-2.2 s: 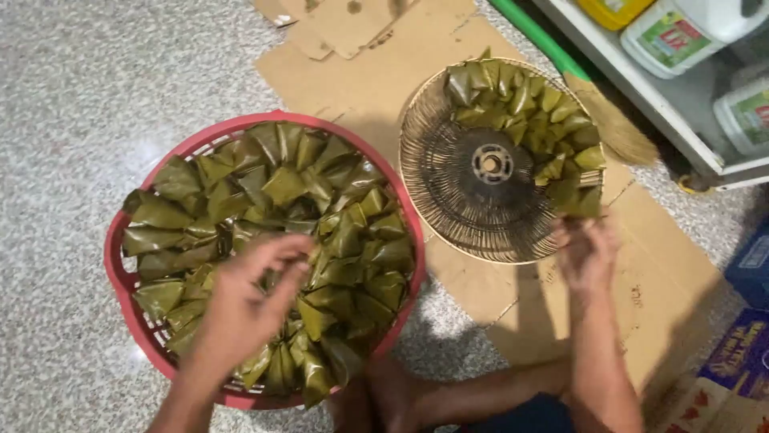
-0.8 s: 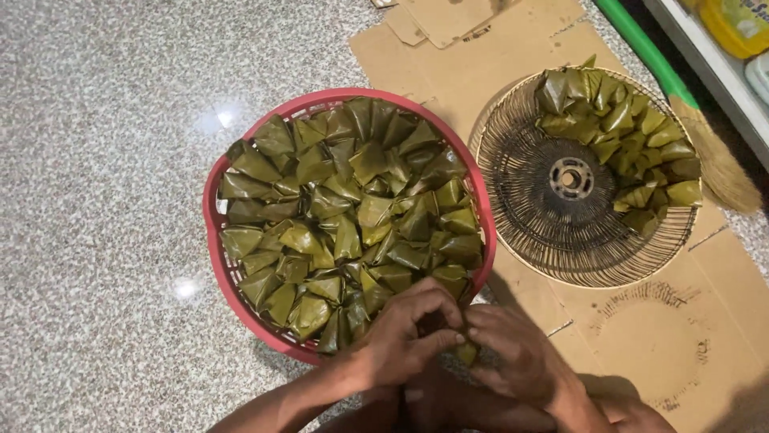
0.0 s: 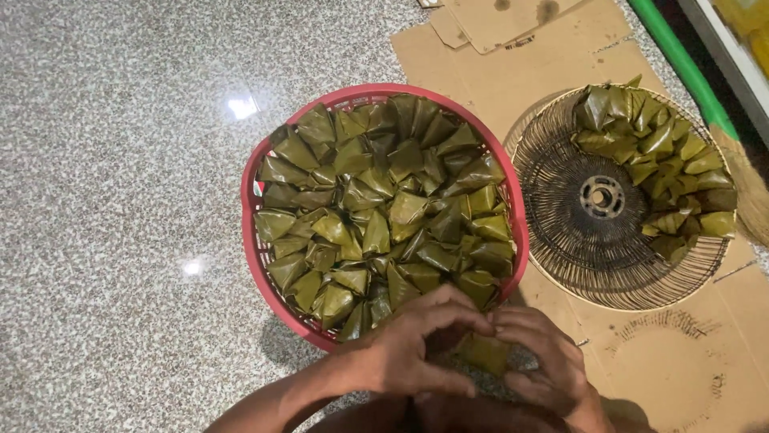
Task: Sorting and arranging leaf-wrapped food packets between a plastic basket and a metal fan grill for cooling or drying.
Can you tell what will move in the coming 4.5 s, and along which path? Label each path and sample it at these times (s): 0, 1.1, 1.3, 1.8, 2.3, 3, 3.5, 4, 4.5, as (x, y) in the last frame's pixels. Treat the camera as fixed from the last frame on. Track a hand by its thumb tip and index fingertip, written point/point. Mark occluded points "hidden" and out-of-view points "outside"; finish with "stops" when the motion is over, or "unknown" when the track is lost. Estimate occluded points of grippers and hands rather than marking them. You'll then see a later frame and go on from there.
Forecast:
green leaf-wrapped packet: (483, 352) (439, 174) (445, 176) stops
green leaf-wrapped packet: (669, 248) (669, 248) (669, 248) (669, 248) (672, 241) (606, 270) (519, 331) (380, 189) (396, 169)
left hand: (466, 397)/(485, 332) (417, 169)/(450, 160) (411, 164)/(423, 182) (426, 183)/(450, 189) (416, 191)/(445, 188) (462, 267)/(482, 246) (515, 367)/(522, 299) (403, 204)/(389, 172) (405, 179)/(391, 166)
right hand: (499, 370)/(499, 334) (561, 339)/(568, 330) (570, 341)/(577, 336) (576, 331)/(578, 327) (655, 236)/(699, 235) (615, 289)/(629, 258) (512, 360)/(538, 323) (566, 331)/(573, 311) (570, 327)/(576, 313)

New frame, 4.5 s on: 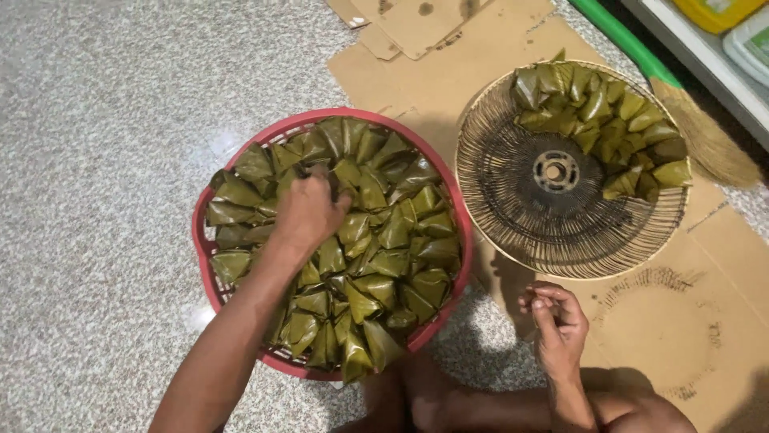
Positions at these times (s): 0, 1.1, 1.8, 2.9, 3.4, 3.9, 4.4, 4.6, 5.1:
green leaf-wrapped packet: (621, 184) hidden (601, 186) (437, 298) (433, 307) (426, 331) (379, 287) (354, 273) (287, 237)
left hand: (339, 197)/(325, 187) (304, 229)/(302, 211) (305, 237)/(303, 216) (423, 303)/(435, 282) (440, 304)/(439, 298) (431, 324)/(443, 312) (402, 305)/(407, 290) (384, 289)/(385, 279) (304, 256)/(298, 217)
right hand: (535, 306)/(538, 290) (610, 186)/(641, 168) (586, 193)/(613, 178) (454, 322)/(466, 270) (450, 327)/(450, 288) (457, 340)/(460, 312) (425, 305)/(420, 281) (399, 287)/(393, 273) (345, 249)/(326, 210)

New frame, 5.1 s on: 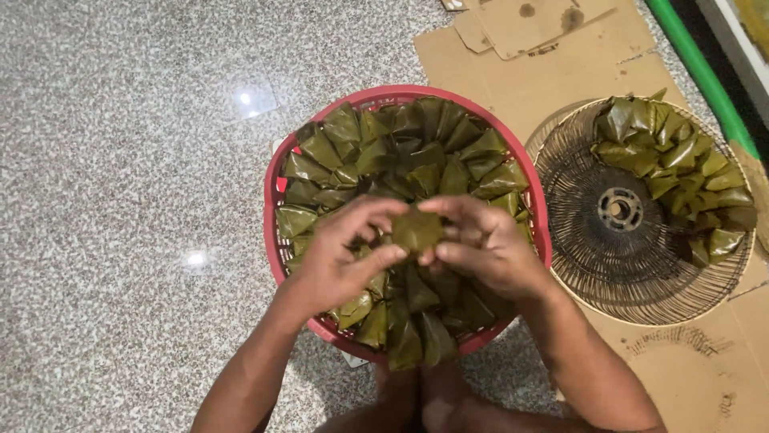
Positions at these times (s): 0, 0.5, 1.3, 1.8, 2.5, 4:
green leaf-wrapped packet: (417, 230) (378, 194) (363, 214) (365, 212) stops
green leaf-wrapped packet: (725, 243) (725, 243) (725, 243) (725, 243) (725, 239) (506, 318)
left hand: (399, 247)/(405, 206) (353, 211)/(348, 173) (340, 234)/(344, 224) (336, 233)/(336, 208) (346, 220)/(336, 196) (493, 320)/(496, 305)
right hand: (441, 250)/(426, 204) (384, 208)/(378, 176) (383, 218)/(367, 203) (363, 208)/(347, 204) (671, 252)/(708, 237) (494, 359)/(508, 312)

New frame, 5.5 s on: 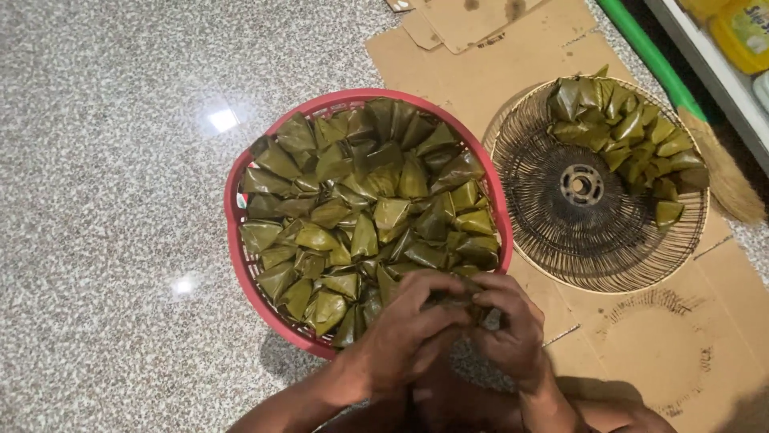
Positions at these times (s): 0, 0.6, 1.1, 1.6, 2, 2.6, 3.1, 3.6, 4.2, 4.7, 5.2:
green leaf-wrapped packet: (466, 301) (463, 317) (364, 222) (330, 230) (339, 224) (351, 229) stops
green leaf-wrapped packet: (668, 213) (668, 213) (668, 213) (668, 213) (668, 213) (669, 218) (669, 222) (483, 309) (395, 263) (236, 222) (245, 256)
left hand: (463, 335)/(467, 322) (466, 336)/(464, 287) (370, 254)/(354, 238) (294, 225)/(292, 213) (298, 219)/(295, 211) (282, 239)/(278, 224) (338, 240)/(336, 227) (481, 341)/(479, 269) (386, 303)/(362, 236) (259, 253)/(220, 211) (248, 271)/(251, 243)
right hand: (462, 320)/(479, 296) (474, 341)/(492, 319) (385, 267)/(381, 228) (336, 239)/(352, 241) (348, 245)/(362, 244) (611, 178)/(642, 157) (650, 235)/(680, 221) (471, 337)/(503, 294) (403, 299)/(410, 250) (271, 269)/(254, 206) (547, 243)/(557, 227)

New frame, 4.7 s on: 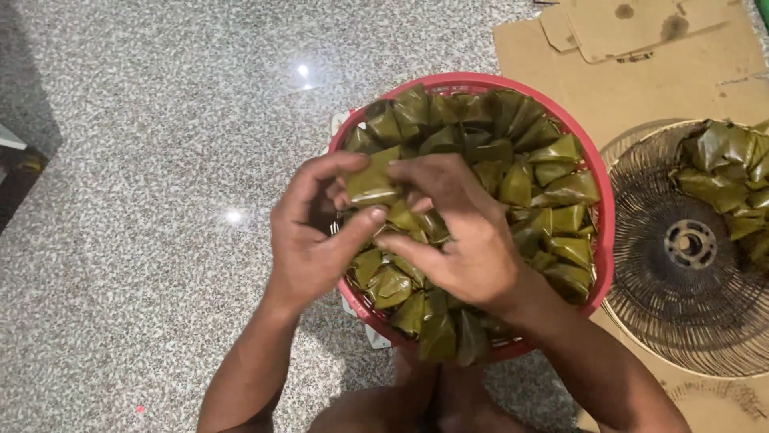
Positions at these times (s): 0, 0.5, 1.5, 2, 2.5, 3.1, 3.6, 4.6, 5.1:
green leaf-wrapped packet: (374, 178) (340, 209) (349, 185) stops
green leaf-wrapped packet: hidden hidden hidden hidden (762, 268) (599, 327) (527, 261) (469, 232) (405, 248)
left hand: (381, 215)/(364, 162) (338, 226)/(348, 199) (340, 222)/(350, 198) (333, 204)/(338, 180) (358, 189)/(363, 170) (549, 345)/(571, 277) (493, 285)/(506, 251) (450, 251)/(448, 230) (373, 265)/(401, 232)
right hand: (383, 234)/(399, 167) (649, 298)/(668, 286) (697, 314)/(711, 314) (729, 253)/outside (745, 282)/(768, 283) (624, 344)/(603, 301) (524, 294)/(529, 221) (485, 250)/(465, 211) (418, 267)/(411, 235)

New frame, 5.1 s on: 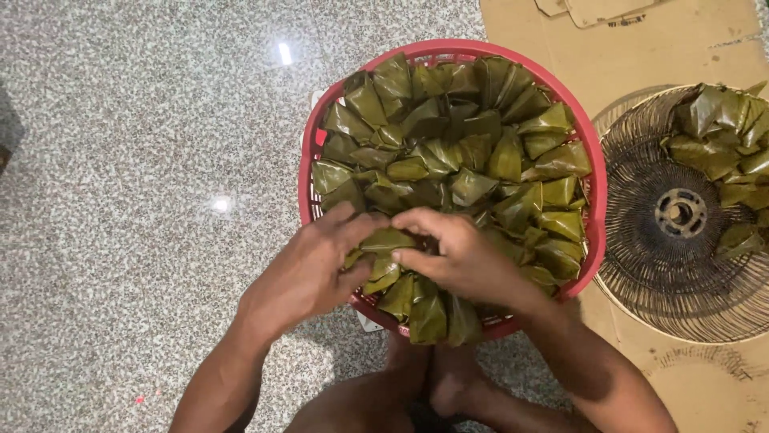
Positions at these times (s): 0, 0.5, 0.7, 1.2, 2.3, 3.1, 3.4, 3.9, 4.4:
green leaf-wrapped packet: (387, 241) (357, 256) (354, 257) (355, 241) hidden (354, 235) stops
green leaf-wrapped packet: (739, 241) (739, 241) (739, 241) (739, 241) (739, 241) (651, 285) (520, 301) (488, 287) (490, 285)
left hand: (356, 259)/(384, 222) (341, 253)/(371, 247) (347, 251)/(371, 250) (355, 261)/(363, 245) (357, 247)/(368, 229) (456, 261)/(457, 242) (517, 344)/(527, 300) (491, 326)/(511, 305) (470, 303)/(472, 306)
right hand: (403, 258)/(394, 225) (392, 260)/(374, 252) (409, 262)/(390, 245) (615, 296)/(616, 270) (689, 250)/(713, 247) (627, 293)/(661, 279) (503, 322)/(539, 283) (491, 321)/(509, 267) (495, 313)/(497, 265)

